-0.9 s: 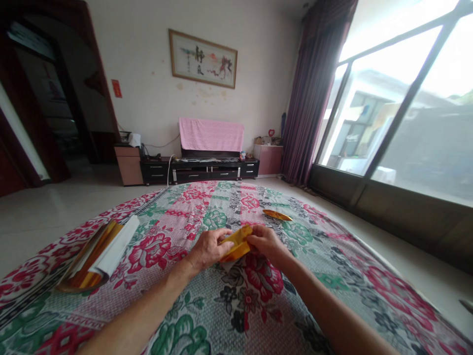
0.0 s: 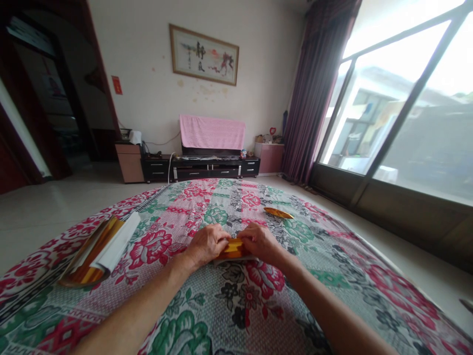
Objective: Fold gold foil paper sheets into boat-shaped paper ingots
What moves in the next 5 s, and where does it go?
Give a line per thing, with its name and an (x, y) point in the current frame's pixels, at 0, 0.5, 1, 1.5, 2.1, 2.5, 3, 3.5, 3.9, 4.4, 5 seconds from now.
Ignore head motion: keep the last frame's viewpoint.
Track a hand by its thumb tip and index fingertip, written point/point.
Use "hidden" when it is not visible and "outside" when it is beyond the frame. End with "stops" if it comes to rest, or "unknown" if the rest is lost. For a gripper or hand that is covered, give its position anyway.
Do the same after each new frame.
left hand: (226, 241)/(231, 243) (218, 244)/(225, 243) (215, 247)/(225, 249) (214, 249)/(226, 249) (215, 249)/(227, 251) (215, 250)/(230, 249) (215, 251)/(230, 252) (214, 252)/(230, 253) (214, 254)/(230, 252) (214, 252)/(226, 252) (215, 251)/(221, 254)
right hand: (246, 239)/(238, 243) (254, 244)/(246, 243) (258, 245)/(249, 246) (257, 249)/(250, 248) (250, 251)/(241, 253) (249, 252)/(242, 253) (251, 250)/(243, 252) (252, 249)/(243, 252) stops

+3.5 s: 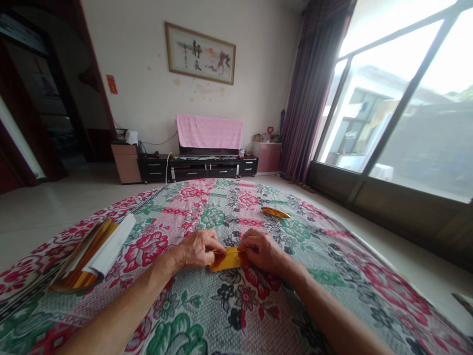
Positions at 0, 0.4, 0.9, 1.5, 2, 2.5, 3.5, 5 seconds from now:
right hand: (249, 249)/(240, 252) (251, 250)/(240, 256) (251, 251)/(239, 255) (252, 251)/(240, 255) (251, 250)/(238, 251) (251, 251)/(238, 252) (251, 251)/(238, 252) (238, 248)/(241, 250)

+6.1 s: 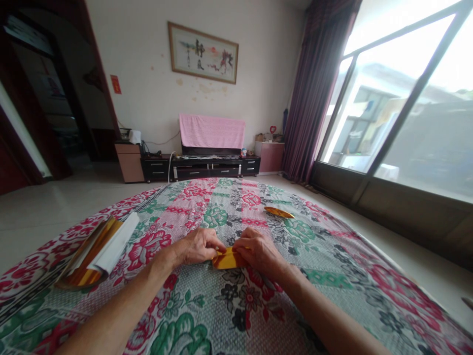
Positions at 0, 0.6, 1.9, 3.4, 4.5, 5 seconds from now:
left hand: (214, 253)/(226, 254) (215, 252)/(225, 254) (213, 251)/(222, 253) (211, 250)/(221, 251) (212, 244)/(216, 245) (217, 246)/(216, 247)
right hand: (240, 247)/(234, 252) (240, 247)/(236, 254) (239, 254)/(239, 258) (236, 263)/(226, 256) (237, 261)/(223, 256) (237, 261)/(220, 256)

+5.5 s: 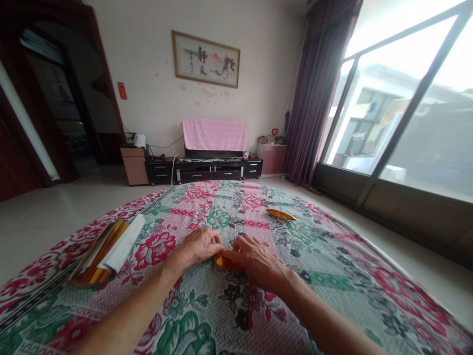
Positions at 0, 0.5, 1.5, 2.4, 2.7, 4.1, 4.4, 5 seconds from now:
gold foil paper sheet with white back: (225, 261) (224, 260) (234, 260) (241, 260) (240, 260) (238, 263) stops
left hand: (220, 248)/(220, 248) (215, 248)/(214, 248) (225, 246)/(226, 249) (233, 248)/(226, 252) (235, 245)/(226, 251) (238, 249)/(226, 252) stops
right hand: (239, 263)/(222, 257) (240, 265)/(225, 258) (251, 250)/(233, 247) (256, 247)/(250, 252) (256, 248)/(250, 252) (252, 255)/(241, 258) (249, 255)/(240, 259) (254, 257)/(242, 260)

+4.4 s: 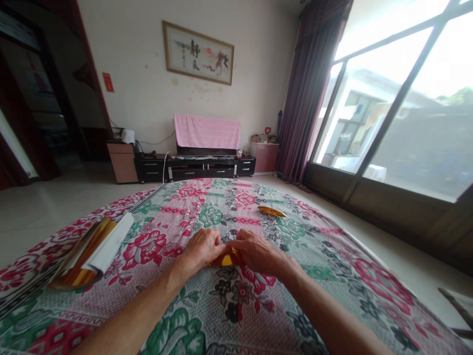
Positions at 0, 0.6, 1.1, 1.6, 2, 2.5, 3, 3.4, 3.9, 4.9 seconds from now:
gold foil paper sheet with white back: (228, 259) (229, 259) (233, 256) (233, 255) (233, 256) (229, 248) (231, 235) (232, 234) (238, 236) (237, 236)
left hand: (230, 246)/(218, 250) (228, 247)/(218, 251) (225, 249)/(217, 250) (225, 248)/(218, 250) (226, 248)/(217, 250) (223, 229)/(223, 232) (228, 232)/(228, 236) (229, 231)/(229, 235) (233, 231)/(234, 241) (232, 239)/(232, 235)
right hand: (241, 251)/(231, 255) (245, 253)/(233, 256) (255, 248)/(243, 257) unknown

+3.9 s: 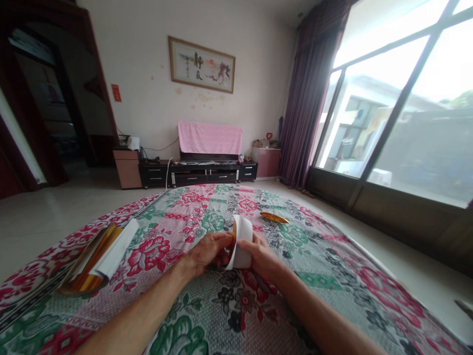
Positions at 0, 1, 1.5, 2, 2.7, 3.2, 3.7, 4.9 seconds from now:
gold foil paper sheet with white back: (240, 243) (239, 243) (239, 251) (244, 256) (241, 256) (240, 256) (246, 258) (250, 261)
left hand: (235, 238)/(236, 247) (234, 246)/(234, 242) (227, 235)/(229, 232) (240, 260)/(240, 262) (231, 257)/(237, 263) (224, 259)/(234, 261) (238, 272)/(238, 269) (239, 272)/(248, 253)
right hand: (239, 241)/(234, 232) (239, 237)/(239, 234) (239, 244)/(238, 239) (249, 241)/(248, 236) (266, 251)/(247, 254) (265, 256)/(248, 252) (258, 240)/(252, 229) (258, 230)/(252, 222)

